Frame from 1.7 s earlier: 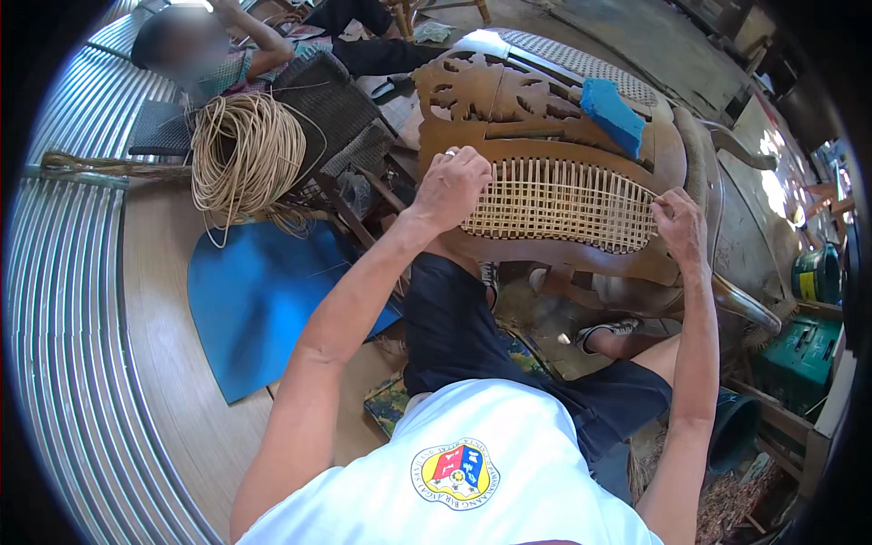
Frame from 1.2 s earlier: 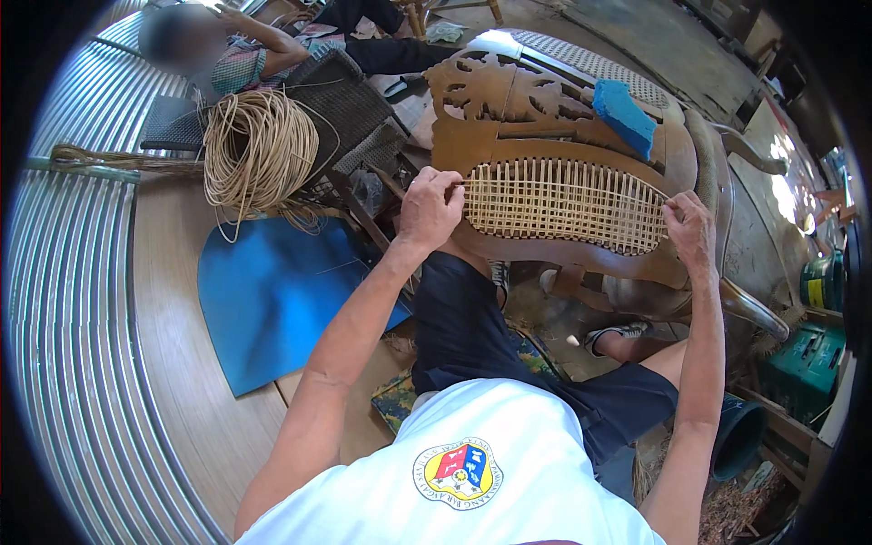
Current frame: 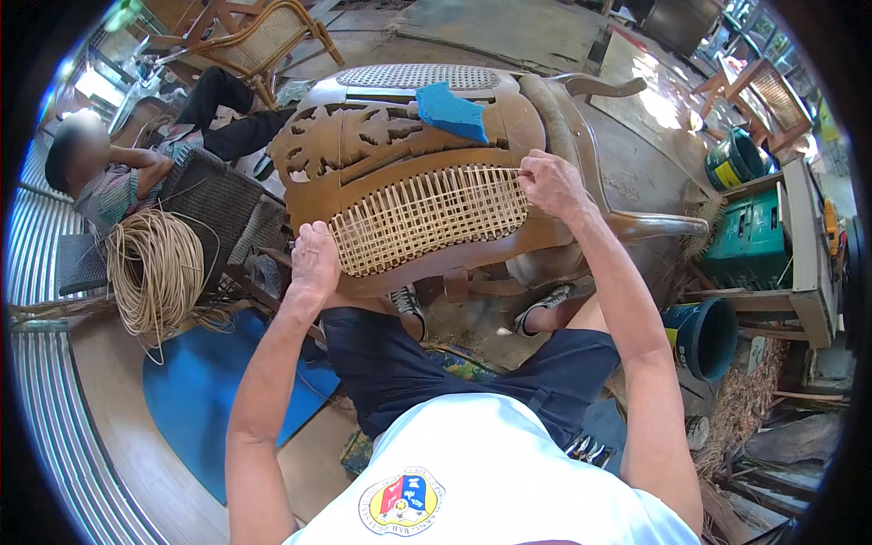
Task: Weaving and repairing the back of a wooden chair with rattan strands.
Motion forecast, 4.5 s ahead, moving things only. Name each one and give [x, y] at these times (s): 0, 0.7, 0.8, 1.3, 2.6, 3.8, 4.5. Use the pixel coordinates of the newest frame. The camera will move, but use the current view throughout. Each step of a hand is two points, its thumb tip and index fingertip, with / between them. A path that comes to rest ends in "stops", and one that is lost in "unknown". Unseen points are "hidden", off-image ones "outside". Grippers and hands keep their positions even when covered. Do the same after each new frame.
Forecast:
left hand: [325, 245]/[321, 236] [336, 238]/[329, 239] [332, 236]/[327, 239] [326, 241]/[323, 244] [327, 232]/[323, 231] [332, 244]/[331, 233] [334, 231]/[324, 230]

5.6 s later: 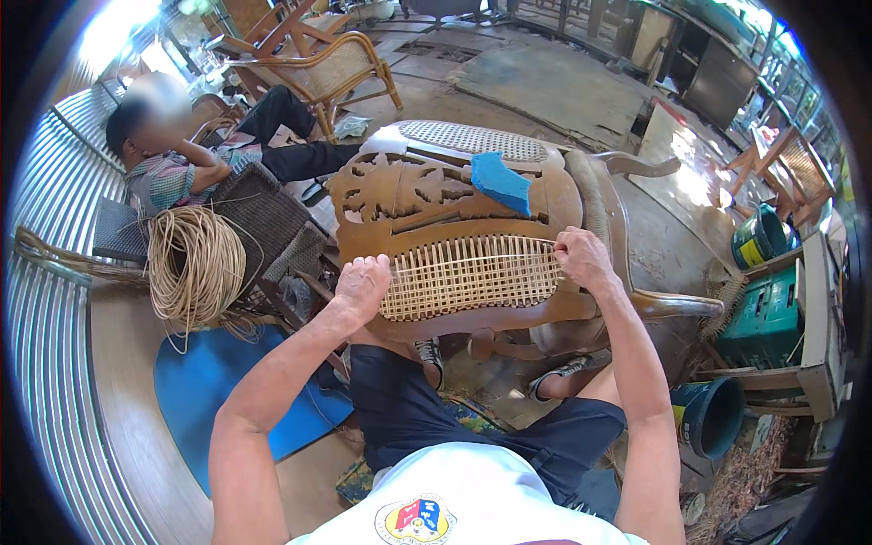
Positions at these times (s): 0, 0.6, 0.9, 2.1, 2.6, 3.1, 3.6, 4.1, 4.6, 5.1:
short rattan strand: [473, 258] [473, 252] [471, 256] [466, 257] [470, 257] [464, 256] [462, 258] [446, 263] [436, 264] [434, 259]
left hand: [372, 282]/[377, 271] [374, 280]/[374, 264] [371, 278]/[365, 264] [367, 280]/[364, 289] [376, 278]/[368, 280] [372, 277]/[367, 278] [367, 277]/[363, 279] [373, 278]/[370, 281] stops
right hand: [561, 248]/[559, 249] [561, 244]/[561, 244] [558, 243]/[557, 244] [558, 246]/[556, 246] [564, 247]/[565, 245] [564, 244]/[565, 242] [560, 247]/[560, 245] [515, 262]/[515, 258] [466, 268]/[467, 265] [469, 265]/[469, 265]

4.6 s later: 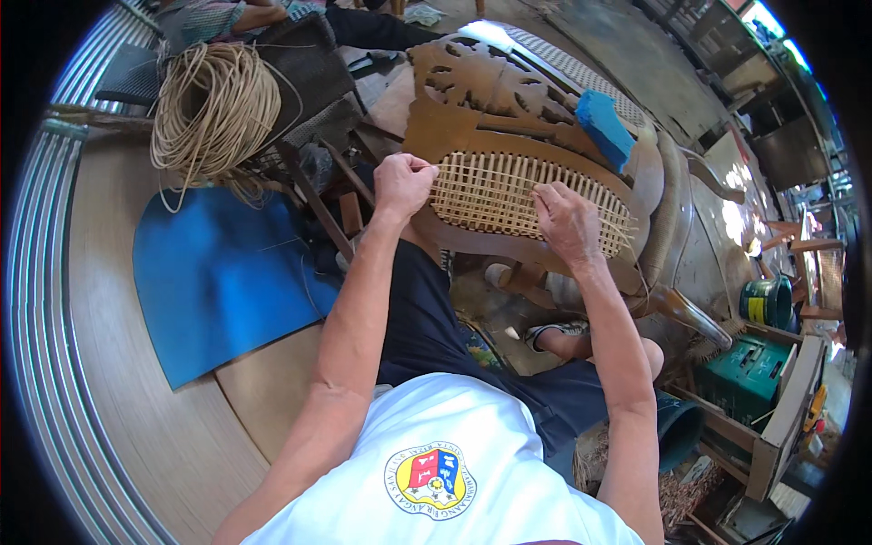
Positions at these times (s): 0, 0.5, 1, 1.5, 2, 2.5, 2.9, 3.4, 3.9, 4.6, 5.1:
short rattan strand: [504, 180] [503, 173] [527, 183] [530, 190] [536, 189] [549, 190] [529, 193] [512, 200] [512, 201] [530, 206] [528, 185]
long rattan strand: [640, 272] [638, 264] [611, 289] [624, 250] [635, 216] [640, 207] [630, 202] [608, 201] [599, 208] [587, 213] [514, 239]
left hand: [432, 169]/[425, 170] [432, 167]/[425, 170] [426, 169]/[419, 171] [425, 168]/[418, 169] [428, 177]/[417, 172] [518, 179]/[510, 161] [582, 210]/[570, 206] [574, 204]/[557, 202] [575, 205]/[562, 201] [517, 203]/[503, 206] [508, 214]/[513, 204]
right hand: [537, 197]/[538, 193] [539, 195]/[539, 194] [550, 249]/[545, 234] [588, 237]/[597, 212] [638, 242]/[639, 231] [646, 225]/[645, 226] [641, 228]/[640, 223] [626, 219]/[626, 216] [627, 222]/[627, 220] [628, 224]/[631, 224] [509, 240]/[505, 233]

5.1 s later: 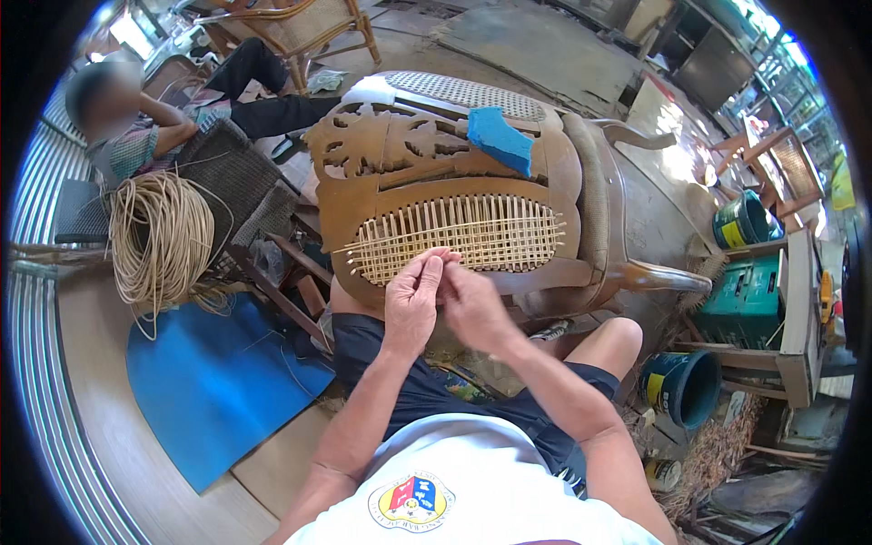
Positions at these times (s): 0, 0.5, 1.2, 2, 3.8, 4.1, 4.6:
blue sponge: [500, 139] [486, 122] [561, 208] [413, 206] [502, 184] stops
long rattan strand: [447, 279] [380, 346] [381, 366] [383, 364] [421, 325] [638, 237] [588, 208]
left hand: [431, 259]/[436, 247] [261, 306]/[275, 293] [311, 286]/[314, 277] [304, 287]/[313, 281] [412, 327]/[414, 321] [518, 319]/[516, 298] [495, 294]/[496, 269]
right hand: [444, 281]/[439, 275] [480, 146]/[480, 112] [546, 221]/[554, 211] [410, 234]/[408, 220] [443, 303]/[444, 271] [637, 261]/[627, 263] [601, 233]/[599, 230]

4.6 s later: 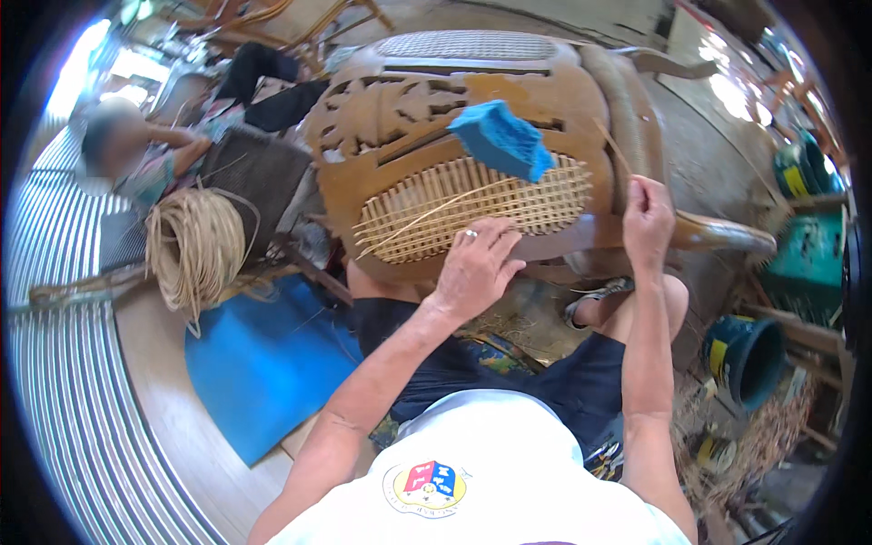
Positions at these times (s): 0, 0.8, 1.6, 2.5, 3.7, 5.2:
blue sponge: [501, 139] [501, 139] [501, 139] [501, 139] [509, 142] [459, 101]
short rattan strand: [439, 208] [439, 208] [439, 208] [442, 200] [459, 195] [459, 195]
long rattan strand: [617, 153] [604, 138] [595, 141] [597, 137] [595, 143] [474, 389]
left hand: [515, 262]/[513, 235] [370, 229]/[366, 218] [357, 225]/[352, 227] [366, 223]/[363, 228] [475, 147]/[494, 113] [334, 348]/[331, 353]
right hand: [637, 181]/[635, 178] [623, 167]/[622, 160] [624, 177]/[625, 170] [621, 171]/[620, 165] [625, 183]/[625, 176] [698, 298]/[706, 272]

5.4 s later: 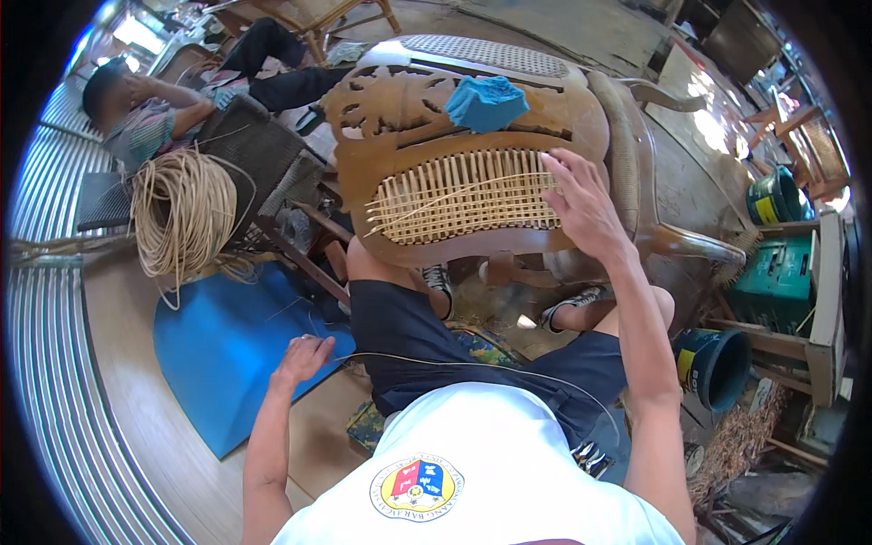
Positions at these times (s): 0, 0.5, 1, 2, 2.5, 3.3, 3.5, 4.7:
short rattan strand: [470, 184] [501, 181] [622, 201] [470, 76] [470, 117] [470, 183] [470, 183] [462, 181]
long rattan strand: [477, 365] [490, 384] stops
small metal cutter: hidden hidden hidden [549, 453] [561, 450] [620, 448] [640, 446] [468, 240]
left hand: [330, 344]/[325, 350] [378, 312]/[371, 295] [571, 221]/[579, 183] outside [471, 187]/[467, 175] [520, 328]/[519, 316] [568, 340]/[569, 319] [467, 243]/[469, 248]
right hand: [557, 195]/[556, 166] [589, 145]/[581, 137] [699, 234]/[695, 219] [537, 468]/[536, 468] [544, 457]/[542, 461] [550, 467]/[554, 466] [629, 450]/[629, 450] [533, 163]/[537, 169]

